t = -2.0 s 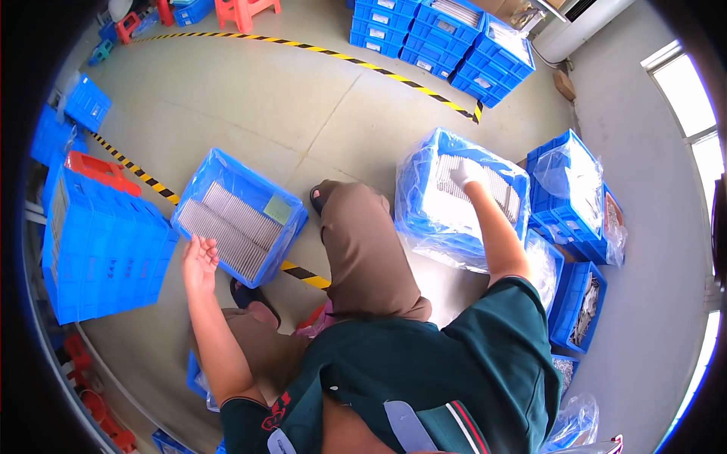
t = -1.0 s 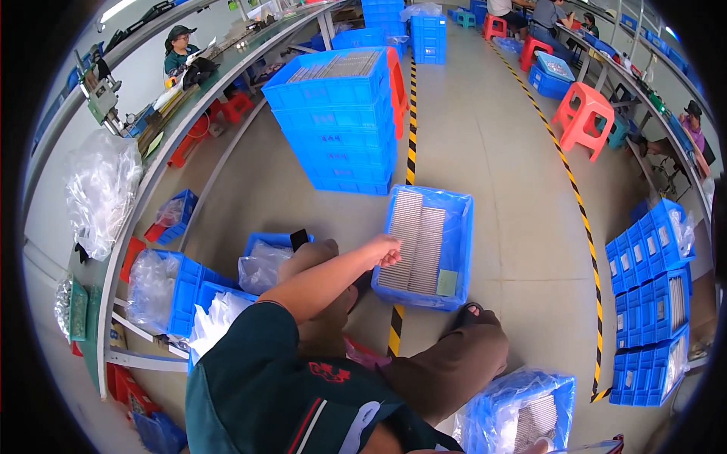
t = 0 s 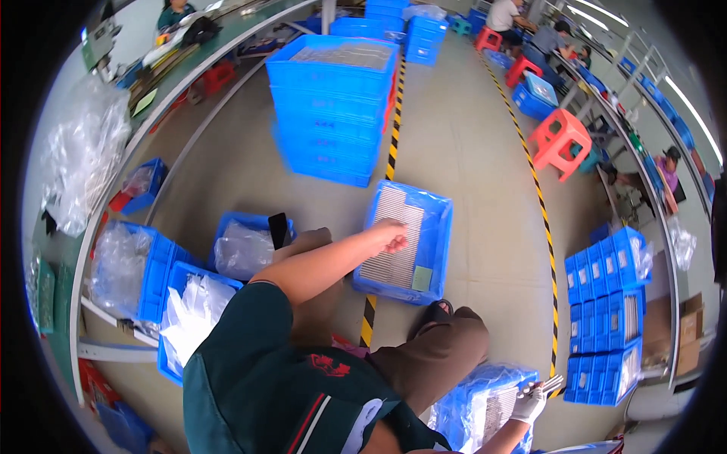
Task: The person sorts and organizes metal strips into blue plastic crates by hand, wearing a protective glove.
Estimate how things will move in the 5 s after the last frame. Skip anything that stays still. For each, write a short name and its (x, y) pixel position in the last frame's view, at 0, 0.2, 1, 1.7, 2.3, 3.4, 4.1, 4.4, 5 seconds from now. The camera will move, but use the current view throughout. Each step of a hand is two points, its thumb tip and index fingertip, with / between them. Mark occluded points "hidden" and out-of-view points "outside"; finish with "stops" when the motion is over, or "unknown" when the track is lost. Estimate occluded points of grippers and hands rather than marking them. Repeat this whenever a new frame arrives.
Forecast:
bunch of thin metal rods: (549, 386) (506, 289) (432, 243) (441, 241) (442, 236) (423, 240) (409, 230) (411, 238) (413, 239)
left hand: (408, 225)/(405, 235) (428, 213)/(429, 219) (405, 199)/(408, 207) (420, 231)/(419, 236) (424, 232)/(419, 235) (407, 227)/(406, 231) (397, 221)/(396, 223) (398, 219)/(399, 224) (400, 228)/(401, 229)
right hand: (540, 382)/(538, 382) (498, 295)/(495, 301) (428, 246)/(424, 253) (435, 247)/(434, 246) (439, 242)/(438, 235) (421, 245)/(424, 245) (411, 235)/(416, 237) (411, 238)/(406, 241) (414, 241)/(411, 248)

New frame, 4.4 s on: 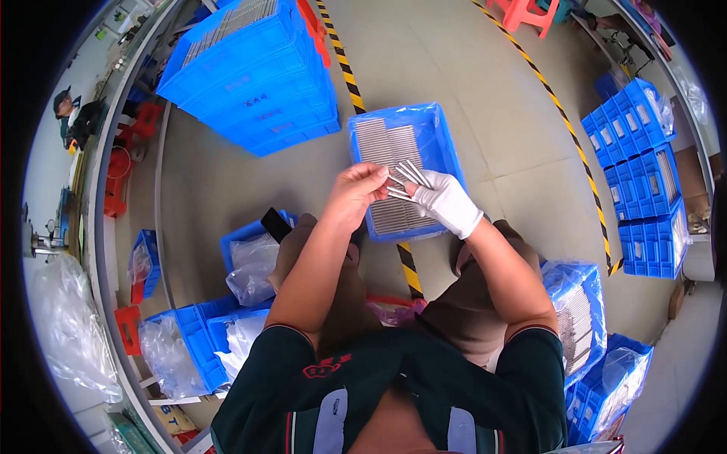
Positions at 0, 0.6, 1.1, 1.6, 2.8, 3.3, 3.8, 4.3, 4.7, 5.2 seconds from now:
bunch of thin metal rods: (409, 183) (412, 184) (409, 191) (412, 192) (405, 208) (421, 153) (410, 167) (407, 218) (413, 176) (424, 168)
left hand: (383, 168)/(387, 172) (390, 178)/(392, 177) (395, 182)/(395, 181) (398, 181)/(399, 180) (398, 183)/(400, 183) (397, 166)/(406, 167) (406, 167)/(416, 167) (412, 170)/(404, 169) (376, 151)/(385, 160) (386, 161)/(391, 171)
right hand: (409, 184)/(405, 188) (413, 187)/(414, 196) (409, 191)/(411, 201) (411, 191)/(412, 200) (402, 204)/(405, 216) (402, 163)/(402, 166) (407, 148)/(404, 155) (391, 219)/(389, 224) (413, 178)/(407, 188) (424, 172)/(421, 176)

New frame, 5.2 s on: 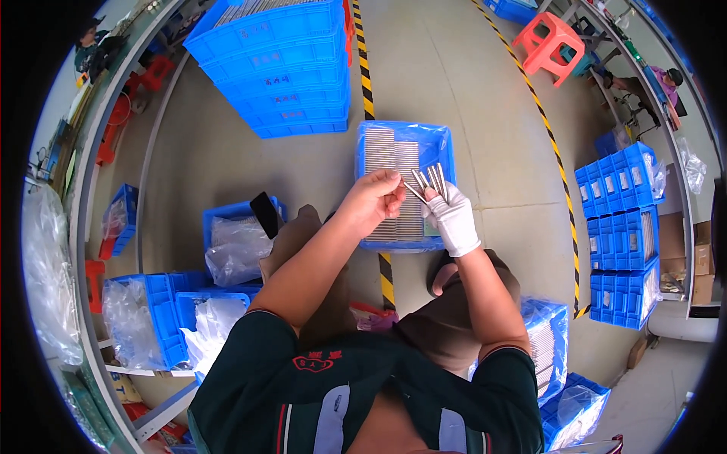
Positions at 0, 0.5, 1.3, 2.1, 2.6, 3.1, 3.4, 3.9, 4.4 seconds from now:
bunch of thin metal rods: (429, 186) (425, 186) (417, 197) (416, 197) (416, 201) (416, 195) (416, 196) (414, 196) (442, 196)
left hand: (396, 173)/(398, 183) (400, 182)/(401, 185) (395, 189)/(396, 189) (392, 185)/(397, 189) (394, 186)/(398, 191) (395, 188)/(397, 191) (397, 189)/(398, 191) (397, 190)/(398, 194) (351, 155)/(350, 170)
right hand: (428, 190)/(424, 193) (424, 188)/(425, 195) (420, 201)/(420, 202) (419, 203)/(420, 200) (418, 204)/(418, 204) (418, 200)/(416, 197) (417, 204)/(416, 203) (418, 203)/(420, 206) (440, 197)/(436, 201)

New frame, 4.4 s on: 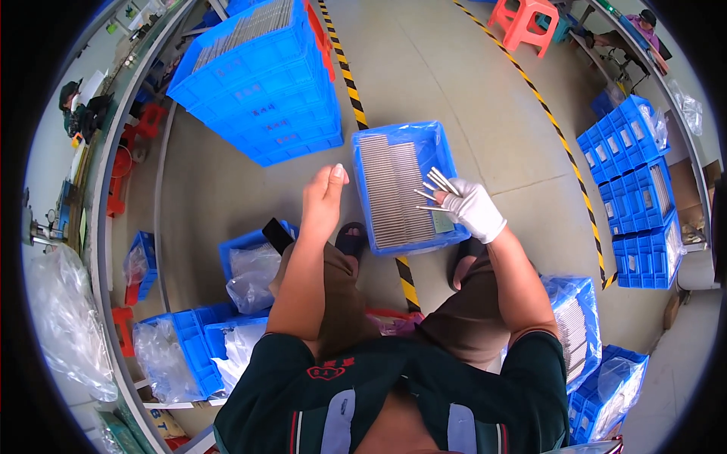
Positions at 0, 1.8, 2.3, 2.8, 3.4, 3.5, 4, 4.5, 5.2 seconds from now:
bunch of thin metal rods: (438, 192) (410, 202) (409, 203) (405, 212) (404, 211) (409, 208) (399, 213) (397, 224) (395, 227)
left hand: (341, 169)/(344, 183) (392, 193)/(397, 195) (388, 191)/(390, 190) (391, 199)/(392, 197) (384, 195)/(385, 194) (380, 190)/(382, 189) (390, 197)/(392, 194) (385, 194)/(388, 193) (390, 201)/(392, 200)
right hand: (436, 194)/(433, 198) (413, 204)/(418, 206) (413, 202)/(412, 211) (410, 207)/(407, 220) (409, 207)/(407, 220) (410, 205)/(410, 219) (403, 211)/(405, 224) (398, 222)/(402, 235) (396, 224)/(401, 238)

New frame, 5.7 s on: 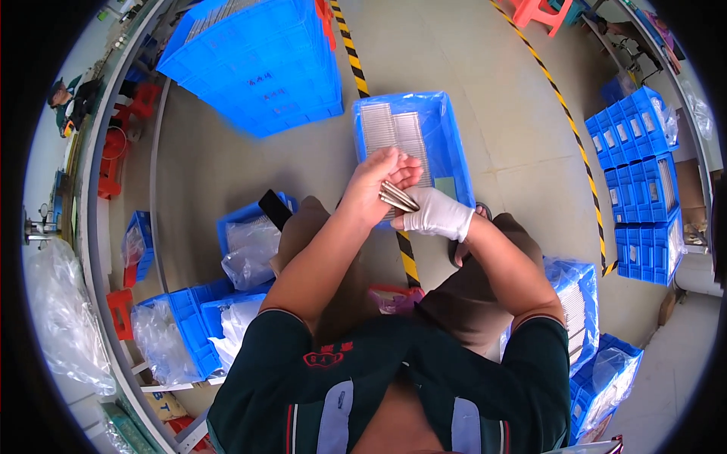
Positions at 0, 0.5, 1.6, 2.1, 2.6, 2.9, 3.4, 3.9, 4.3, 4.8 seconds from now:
bunch of thin metal rods: (398, 200) (446, 172) (412, 180) (408, 180) (410, 177) hidden hidden hidden hidden hidden
left hand: (395, 153)/(403, 158) (378, 141)/(386, 149) (356, 156)/(366, 164) (354, 157)/(365, 165) (354, 157)/(365, 167) (353, 156)/(364, 165) (350, 158)/(360, 164) (344, 158)/(353, 165) (363, 147)/(371, 153) (385, 162)/(386, 171)
right hand: (394, 218)/(401, 216) (443, 179)/(445, 177) (421, 177)/(419, 178) (418, 180)/(414, 181) (416, 177)/(413, 178) (428, 162)/(428, 167) (424, 165)/(430, 176) (417, 174)/(425, 177) (489, 143)/(493, 147) (571, 321)/(569, 316)

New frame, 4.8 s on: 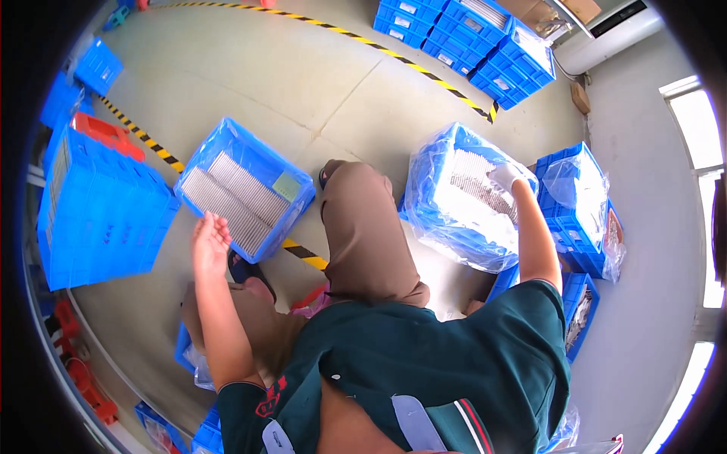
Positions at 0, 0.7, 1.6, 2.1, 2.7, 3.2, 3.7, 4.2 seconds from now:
bunch of thin metal rods: hidden hidden hidden hidden (462, 158) (266, 126) (214, 178) (215, 186)
left hand: (209, 213)/(216, 218) (271, 256)/(276, 263) (279, 254)/(284, 262) (281, 252)/(285, 261) (276, 241)/(281, 249) (203, 184)/(210, 187) (195, 194)/(201, 195) (193, 201)/(199, 199)
right hand: (493, 180)/(488, 177) (438, 158)/(445, 157) (465, 154)/(465, 155) (477, 160)/(479, 159) (471, 158)/(470, 163) (270, 134)/(273, 140) (225, 179)/(231, 174) (222, 185)/(229, 181)

